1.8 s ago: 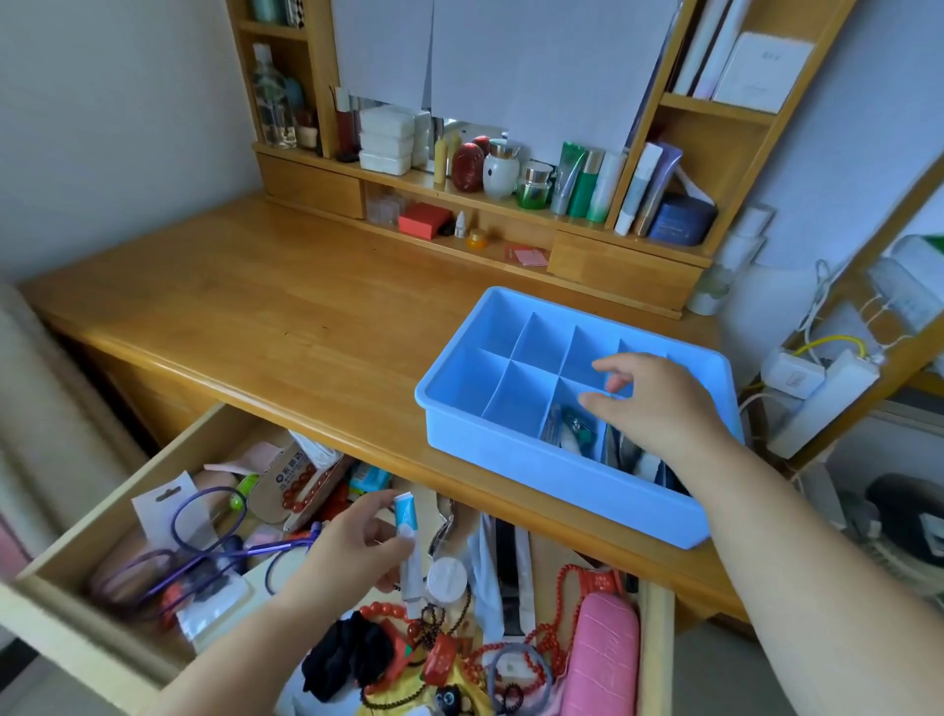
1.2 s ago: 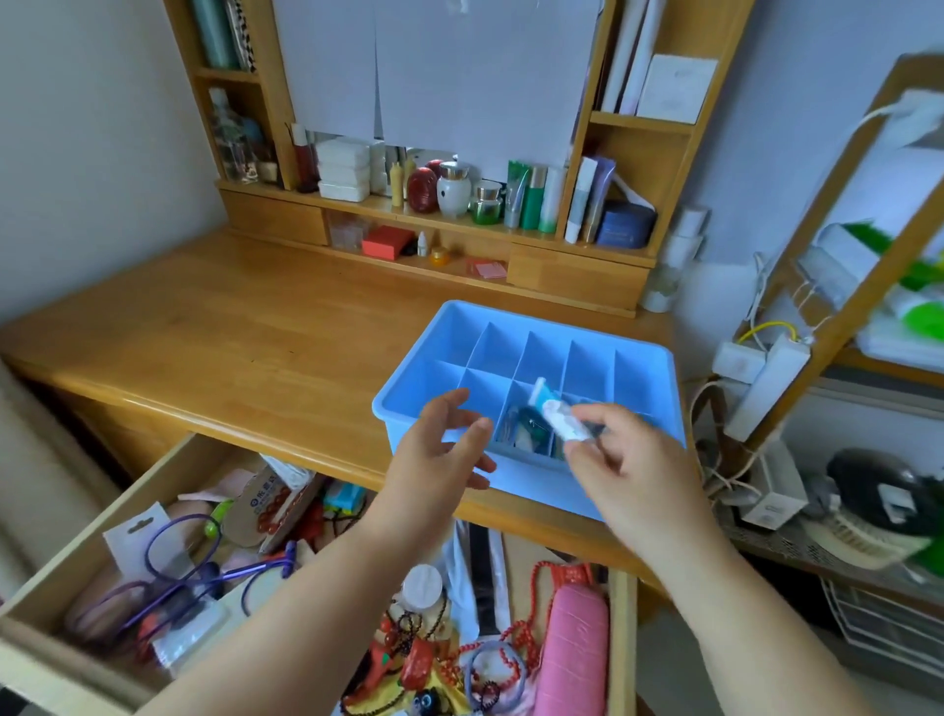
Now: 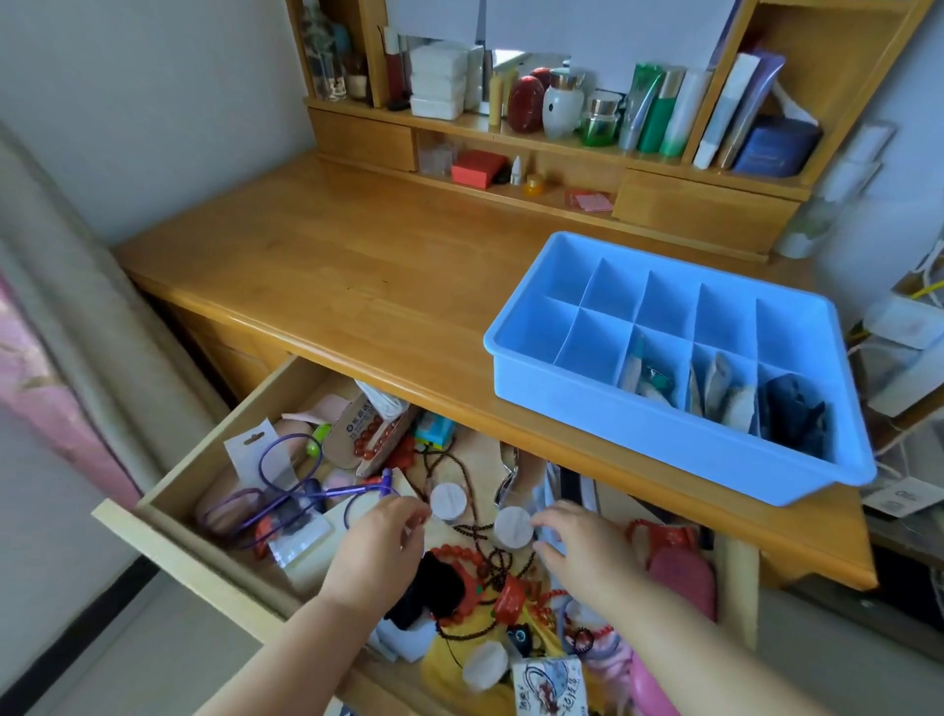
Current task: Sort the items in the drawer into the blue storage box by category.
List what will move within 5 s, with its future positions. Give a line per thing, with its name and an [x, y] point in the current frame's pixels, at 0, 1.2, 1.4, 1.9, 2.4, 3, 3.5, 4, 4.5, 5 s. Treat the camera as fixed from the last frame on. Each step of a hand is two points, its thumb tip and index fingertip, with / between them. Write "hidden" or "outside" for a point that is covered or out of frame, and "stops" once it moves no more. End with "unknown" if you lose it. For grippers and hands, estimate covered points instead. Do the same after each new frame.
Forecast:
wrapped white disc: [512, 527] [592, 581] [623, 608] [596, 618] [671, 616] [524, 580] [487, 626] [483, 684] [515, 652] [563, 414]
wrapped white disc: [484, 666] [484, 666] [494, 660] [581, 627] hidden hidden hidden hidden hidden hidden
wrapped white disc: hidden outside outside outside [576, 686] [504, 592] hidden hidden hidden hidden
left hand: [416, 525]/[428, 509] [517, 560]/[525, 587] [498, 686]/[489, 625] [567, 604]/[561, 613] [567, 665]/[558, 669] [513, 594]/[510, 609] [329, 573]/[339, 482] [318, 588]/[336, 490] [310, 575]/[332, 481] [567, 439]/[563, 414]
right hand: [531, 531]/[521, 507] [593, 573]/[577, 562] [623, 594]/[618, 574] [599, 594]/[563, 579] [682, 583]/[651, 582] [531, 548]/[495, 568] [474, 621]/[478, 594] [469, 675]/[469, 644] [506, 645]/[504, 609] [566, 403]/[542, 398]

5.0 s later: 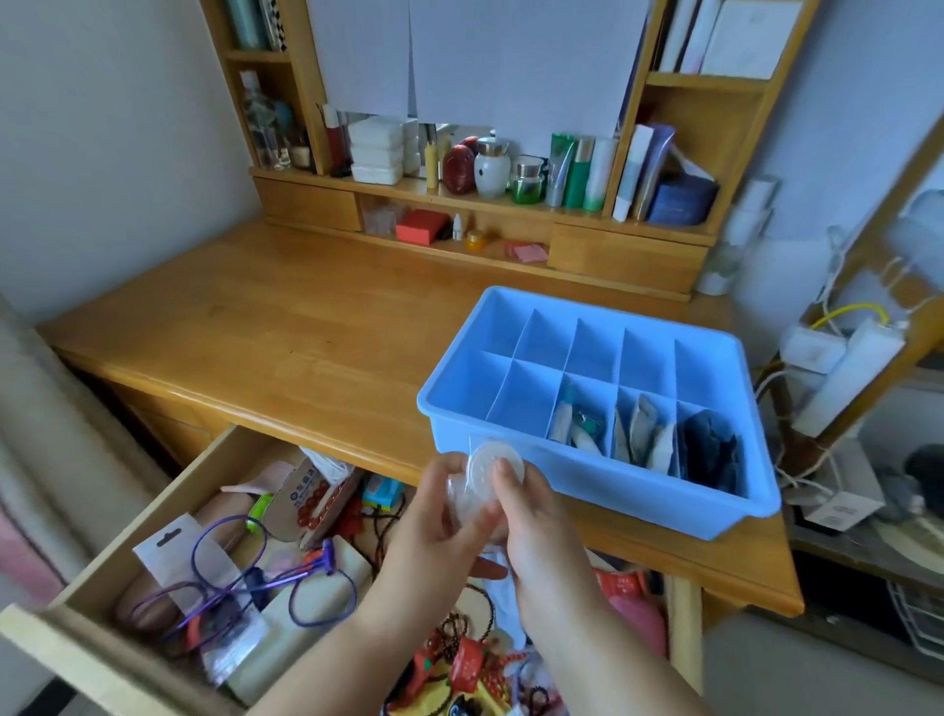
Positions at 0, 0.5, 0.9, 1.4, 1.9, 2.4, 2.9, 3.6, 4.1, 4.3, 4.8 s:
wrapped white disc: [494, 469] [519, 410] [526, 404] hidden hidden hidden hidden hidden hidden hidden hidden
wrapped white disc: hidden hidden hidden hidden [488, 433] [524, 403] [527, 417] [515, 416] [501, 414] [501, 414] hidden
wrapped white disc: hidden hidden hidden hidden hidden [449, 543] [461, 568] [459, 575] [501, 499] [535, 392] [515, 414]
wrapped white disc: hidden [453, 540] [410, 565] [416, 555] [448, 525] hidden hidden hidden [469, 509] [454, 507] [435, 549]
left hand: [498, 495]/[491, 471] [469, 506]/[466, 516] [416, 538]/[430, 536] [426, 571]/[437, 541] [460, 512]/[453, 518] [452, 568]/[457, 531] [465, 592]/[470, 555] [459, 600]/[467, 563] [499, 514]/[490, 479] [470, 495]/[463, 474] [442, 540]/[437, 513]
right hand: [496, 458]/[475, 454] [513, 410]/[512, 393] [517, 392]/[523, 383] [529, 401]/[525, 414] [482, 425]/[488, 421] [524, 383]/[511, 379] [541, 378]/[529, 375] [535, 401]/[516, 435] [491, 492]/[488, 481] [548, 380]/[540, 373] [542, 386]/[535, 376]

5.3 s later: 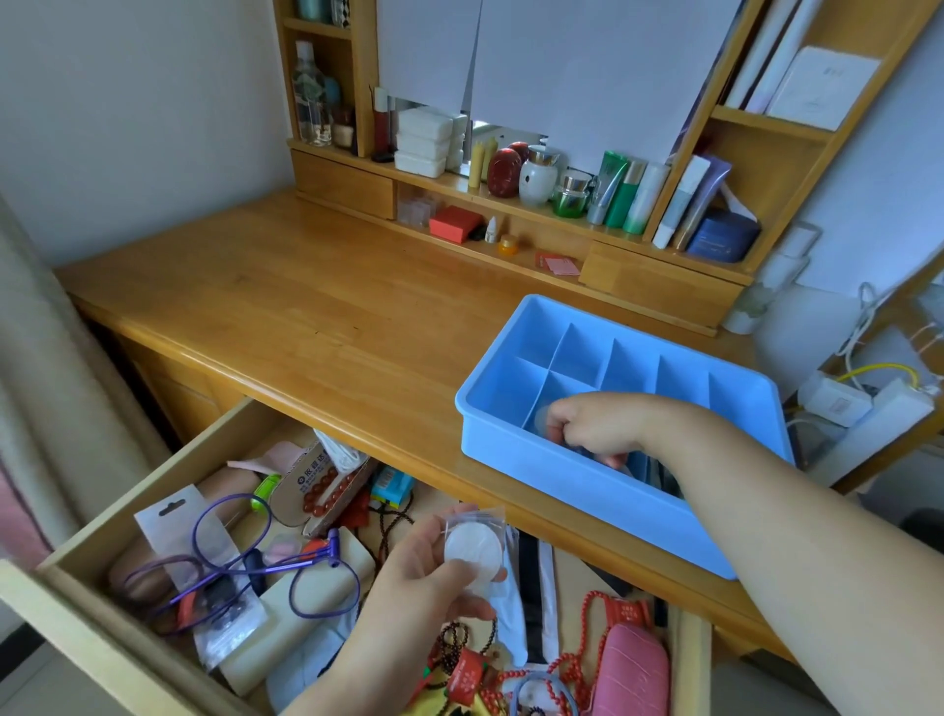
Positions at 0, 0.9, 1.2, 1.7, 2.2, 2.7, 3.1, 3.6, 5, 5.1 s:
wrapped white disc: [474, 551] [558, 427] [558, 425] [566, 416] stops
white printed square packet: hidden hidden hidden hidden outside outside outside [551, 407] [551, 434] [551, 434]
left hand: [470, 570]/[485, 518] [562, 415]/[573, 397] [562, 395]/[572, 393] [561, 427]/[555, 409] [566, 424]/[532, 444] [422, 544]/[445, 547] [384, 590]/[404, 577] [382, 588]/[399, 577] [389, 671]/[404, 633] [383, 600]/[405, 575]
right hand: [582, 433]/[552, 450] [626, 436]/[617, 433] [621, 437]/[614, 428] [623, 440]/[616, 432] [597, 504]/[604, 506] outside/[511, 695] outside [556, 391]/[578, 383] outside/[484, 691] [497, 657]/[497, 637]

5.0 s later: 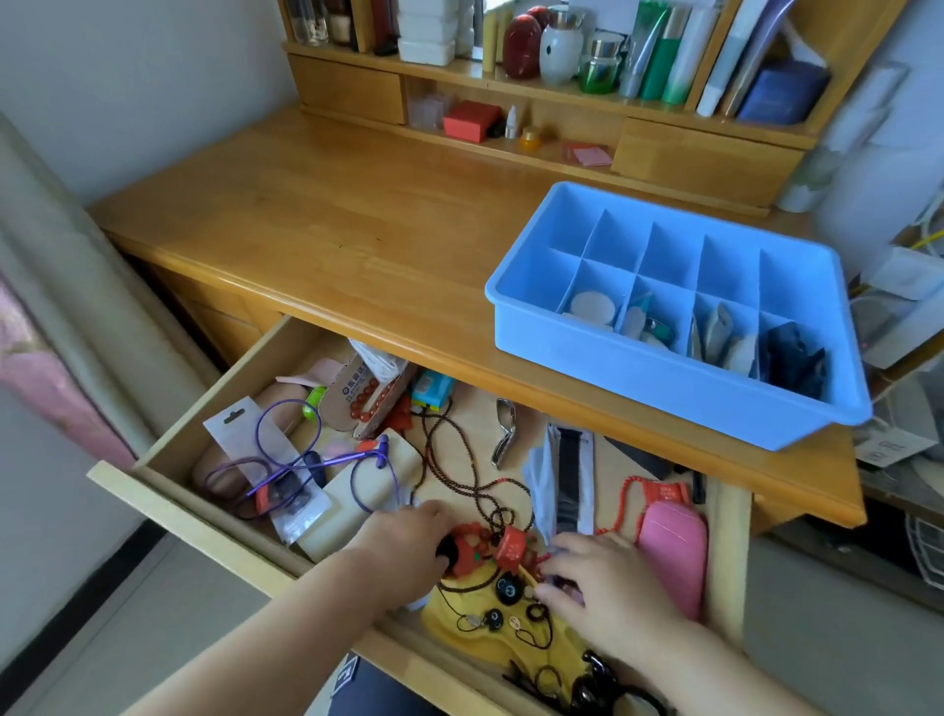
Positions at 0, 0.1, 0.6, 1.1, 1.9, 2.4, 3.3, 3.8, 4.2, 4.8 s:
wrapped white disc: hidden hidden hidden hidden [457, 442] [450, 440] [599, 293] [605, 284] [591, 297] [587, 292]
left hand: [443, 544]/[454, 515] [432, 486]/[450, 466] [377, 405]/[387, 376] [447, 410]/[446, 374] [475, 452]/[472, 422] [447, 447]/[456, 420] [447, 463]/[454, 447] [455, 474]/[461, 456] stops
right hand: [529, 582]/[530, 558] [541, 528]/[540, 514] [520, 570]/[514, 549] [515, 533]/[513, 529] [528, 539]/[524, 527] [537, 517]/[527, 502] [605, 284]/[618, 274] [614, 271]/[617, 275] [599, 300]/[601, 284] [590, 310]/[599, 305]

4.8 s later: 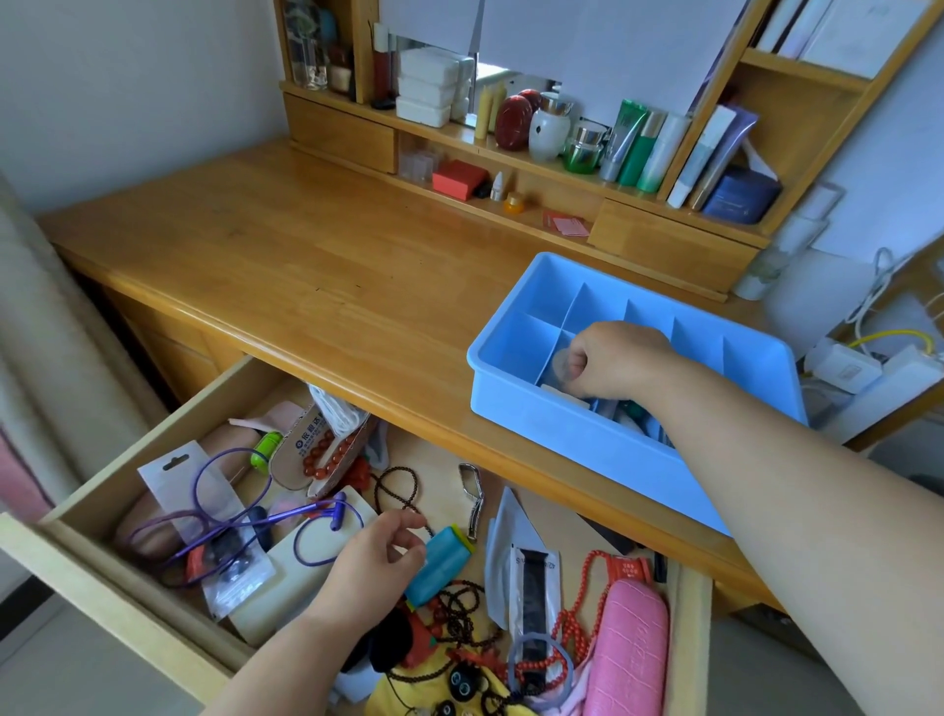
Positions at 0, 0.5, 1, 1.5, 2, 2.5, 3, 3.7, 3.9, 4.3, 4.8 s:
red sachet: [628, 568] [628, 568] [628, 568] [603, 592] [572, 621] [543, 657] [526, 674] [502, 606] [451, 550] [443, 552] [432, 556]
red sachet: [419, 641] [419, 641] hidden hidden hidden [418, 643] [426, 586] hidden hidden hidden hidden
left hand: [419, 547]/[427, 523] [420, 549]/[426, 526] [451, 586]/[469, 584] [460, 650]/[466, 622] [444, 587]/[433, 590] [425, 665]/[413, 622] [441, 565]/[439, 584] [345, 572]/[329, 499] [317, 556]/[333, 539] [344, 474]/[329, 463] [323, 476]/[309, 475]
right hand: [567, 382]/[575, 378] [560, 368]/[574, 364] [585, 606]/[582, 613] [612, 580]/[607, 594] [562, 567]/[545, 587] [517, 603]/[506, 600] [499, 616]/[480, 622] [464, 606]/[457, 608] [421, 546]/[412, 537] [372, 470]/[354, 452] [348, 476]/[354, 476]

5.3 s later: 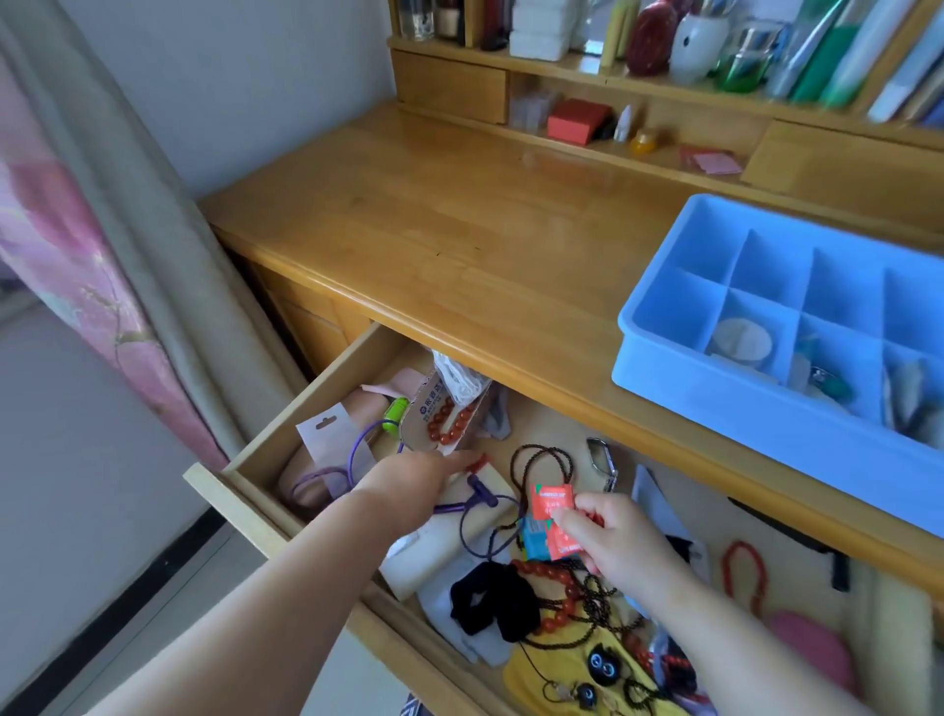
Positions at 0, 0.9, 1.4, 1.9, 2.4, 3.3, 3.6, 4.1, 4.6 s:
red sachet: [562, 539] [603, 570] [616, 602] [640, 602] [672, 634] [785, 592] [910, 336] [734, 332] [732, 343]
red sachet: [553, 502] [592, 526] [585, 582] hidden hidden hidden hidden hidden hidden
red sachet: [345, 516] [345, 516] [345, 516] hidden hidden [736, 487] [702, 339] [718, 251] [726, 262]
left hand: [424, 484]/[477, 453] [492, 457]/[508, 460] [491, 498]/[516, 495] [364, 506]/[351, 496] [362, 511]/[336, 502] [737, 491]/[711, 531] [669, 322]/[722, 312] [703, 256]/[703, 256] [708, 265]/[717, 266]
right hand: [552, 509]/[574, 546] [589, 537]/[582, 565] [578, 563]/[565, 552] [604, 559]/[587, 557] [624, 594]/[614, 586] [746, 516]/[721, 508] [884, 336]/[924, 350] [726, 344]/[749, 347] [719, 351]/[721, 345]

